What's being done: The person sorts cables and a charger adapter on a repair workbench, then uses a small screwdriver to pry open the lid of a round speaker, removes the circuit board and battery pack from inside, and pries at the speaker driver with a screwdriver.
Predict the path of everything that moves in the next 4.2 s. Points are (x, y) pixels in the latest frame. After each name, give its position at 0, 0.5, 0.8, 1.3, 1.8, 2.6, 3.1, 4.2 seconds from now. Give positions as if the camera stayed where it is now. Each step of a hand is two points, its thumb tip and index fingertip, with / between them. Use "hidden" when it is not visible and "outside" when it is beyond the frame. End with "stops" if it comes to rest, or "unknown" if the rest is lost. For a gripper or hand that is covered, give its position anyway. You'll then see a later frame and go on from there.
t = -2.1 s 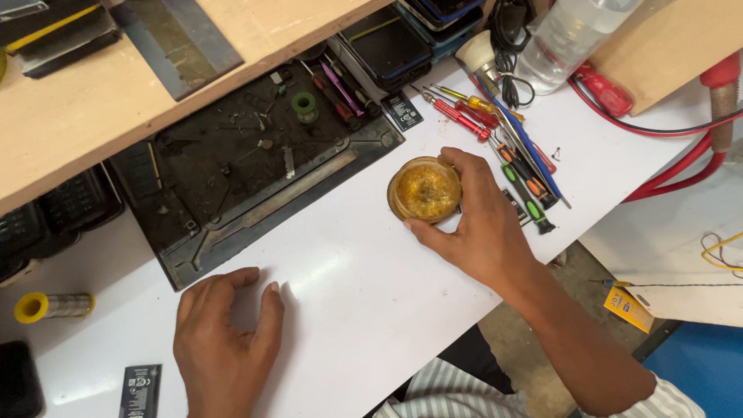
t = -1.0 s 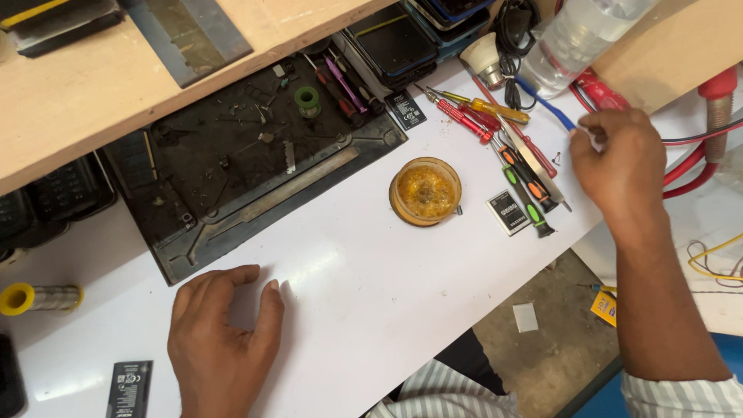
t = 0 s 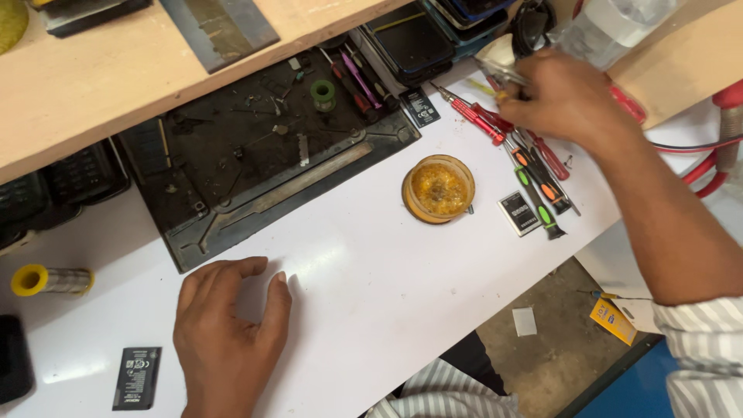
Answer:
bunch of colourful screwdrivers and tweezers: (509, 134) (491, 108) (502, 79) (475, 102) (558, 159) (522, 172) (629, 129) (581, 160)
right hand: (505, 102)/(526, 89) (489, 116)/(503, 97) (504, 100)/(523, 87) (471, 130)/(489, 125) (537, 189)/(577, 182) (518, 199)/(545, 185) (610, 138)/(606, 130) (562, 188)/(589, 180)

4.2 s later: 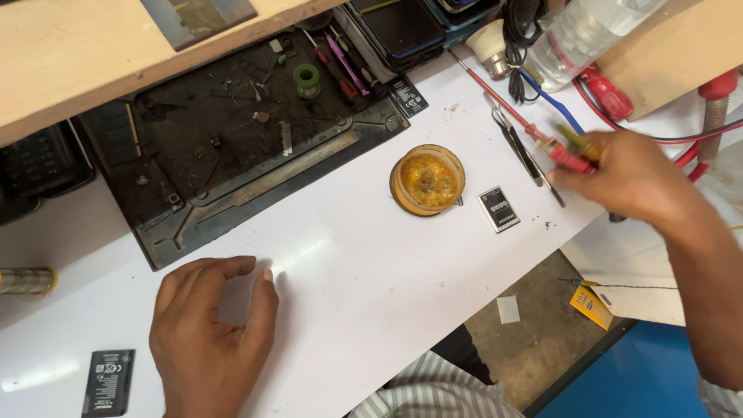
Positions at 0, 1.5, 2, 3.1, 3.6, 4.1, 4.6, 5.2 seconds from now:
bunch of colourful screwdrivers and tweezers: (571, 151) (341, 162) (463, 104) (509, 117) (471, 100) (460, 111) (456, 114) (464, 116)
thin metal rod: (546, 180) (273, 176) (287, 164) stops
left hand: (264, 279)/(249, 269) (233, 281)/(223, 276) (239, 281)/(228, 276) (263, 279)/(253, 280) (260, 282)/(249, 280) (264, 280)/(252, 277) stops
right hand: (552, 179)/(578, 172) (367, 157)/(339, 128) (452, 135)/(462, 110) (494, 145)/(512, 146) (465, 120)/(495, 98) (474, 136)/(492, 111) (483, 157)/(473, 127) (498, 129)/(507, 118)

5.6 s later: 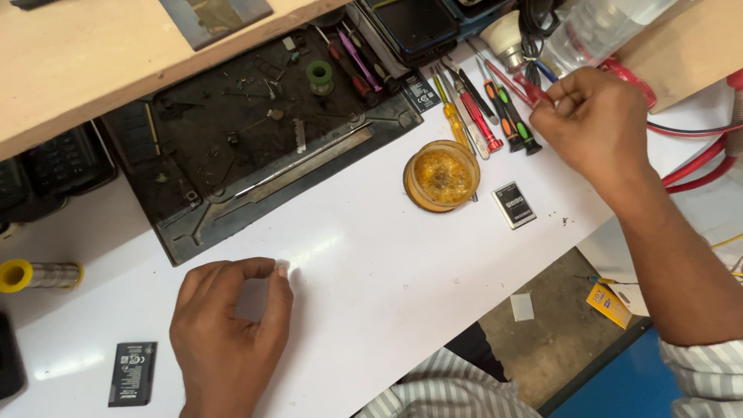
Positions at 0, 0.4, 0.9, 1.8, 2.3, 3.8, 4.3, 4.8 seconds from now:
round jar of amber flux: (441, 175) (441, 175) (441, 175) (441, 175) (441, 175) (633, 124) (612, 98) (600, 99)
Samsung phone battery: (513, 206) (513, 206) (525, 194) (296, 268) (159, 222) stops
left hand: (281, 273)/(271, 271) (285, 276)/(274, 272) (289, 276)/(279, 274) (298, 293)/(290, 280) (161, 239)/(124, 224) (320, 272)/(303, 251) stops
right hand: (542, 107)/(552, 99) (514, 129)/(523, 101) (515, 206)/(538, 183) (355, 283)/(350, 247) (344, 297)/(342, 283) (591, 153)/(680, 105) (582, 118)/(652, 81) (581, 123)/(644, 75)

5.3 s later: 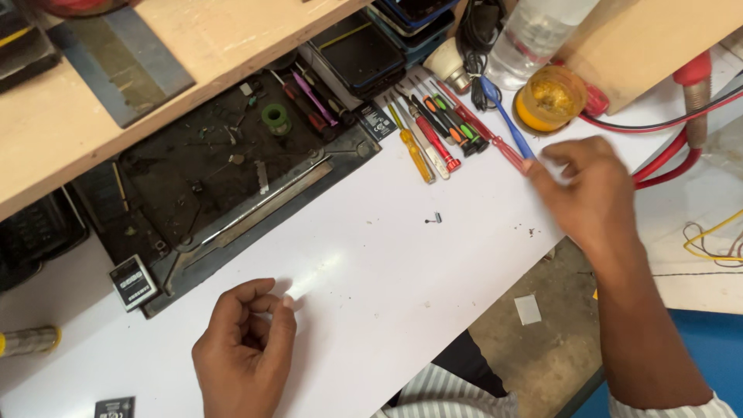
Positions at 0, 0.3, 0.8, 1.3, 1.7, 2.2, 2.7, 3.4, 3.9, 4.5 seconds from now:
blue plastic brush: (510, 122) (515, 123) (473, 111) (484, 131) stops
tiny metal phone component: (435, 218) (435, 218) (435, 218) (435, 218) (435, 213) (422, 219) (256, 194) hidden hidden hidden
left hand: (286, 303)/(270, 287) (288, 307)/(271, 289) (281, 310)/(264, 293) (284, 314)/(268, 297) (283, 315)/(269, 297) (281, 318)/(265, 299) (270, 317)/(256, 297) (276, 316)/(256, 297) (285, 313)/(269, 294) (285, 312)/(268, 294)
right hand: (533, 162)/(554, 150) (539, 160)/(551, 162) (502, 141)/(517, 147) (437, 226)/(434, 210) (444, 212)/(442, 201) (426, 225)/(425, 219) (257, 195)/(265, 191) (271, 237)/(265, 210) (471, 119)/(477, 104) (508, 52)/(507, 42)

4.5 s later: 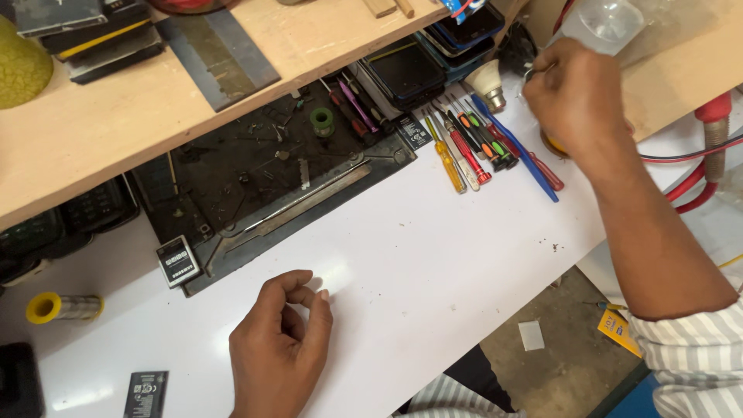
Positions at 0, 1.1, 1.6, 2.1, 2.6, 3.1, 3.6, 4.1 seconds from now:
black charger with coiled cable: (525, 58) (398, 292) (315, 294) (334, 299) (337, 298) (343, 300) (313, 308) (266, 310)
coiled beige cable: hidden (525, 34) (525, 34) (525, 34) (525, 21) (531, 19) (411, 208) (378, 251)
left hand: (323, 299)/(307, 281) (404, 316)/(329, 233) (332, 293)/(326, 280) (349, 297)/(338, 285) (351, 297)/(338, 284) (358, 301)/(342, 285) (330, 302)/(312, 283) (294, 293)/(284, 279)
right hand: (543, 78)/(543, 69) (495, 325)/(492, 316) (498, 90)/(504, 70) (470, 72)/(481, 53) (488, 47)/(501, 16) (490, 61)/(510, 24) (460, 211)/(444, 182) (492, 171)/(498, 139)

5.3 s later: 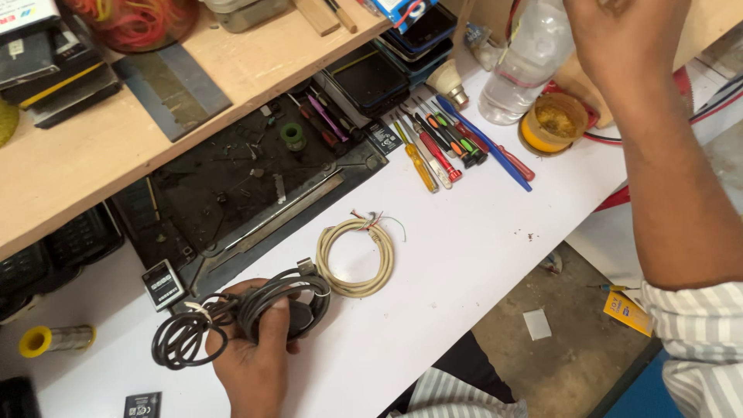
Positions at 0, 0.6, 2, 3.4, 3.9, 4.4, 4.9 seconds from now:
round jar of amber flux: (553, 124) (553, 124) (551, 124) (505, 122) stops
blue plastic brush: (486, 143) (486, 143) (486, 143) (474, 148) (466, 159) stops
black charger with coiled cable: (253, 315) (251, 315) (257, 318) (277, 318) (284, 304) (327, 288) (363, 310)
clear plastic bottle: (529, 56) hidden (489, 53) stops
left hand: (281, 299)/(272, 288) (279, 299)/(266, 289) (287, 299)/(276, 291) (303, 304)/(289, 296) (291, 293)/(287, 286) (276, 302)/(319, 295) (313, 327)/(344, 315)

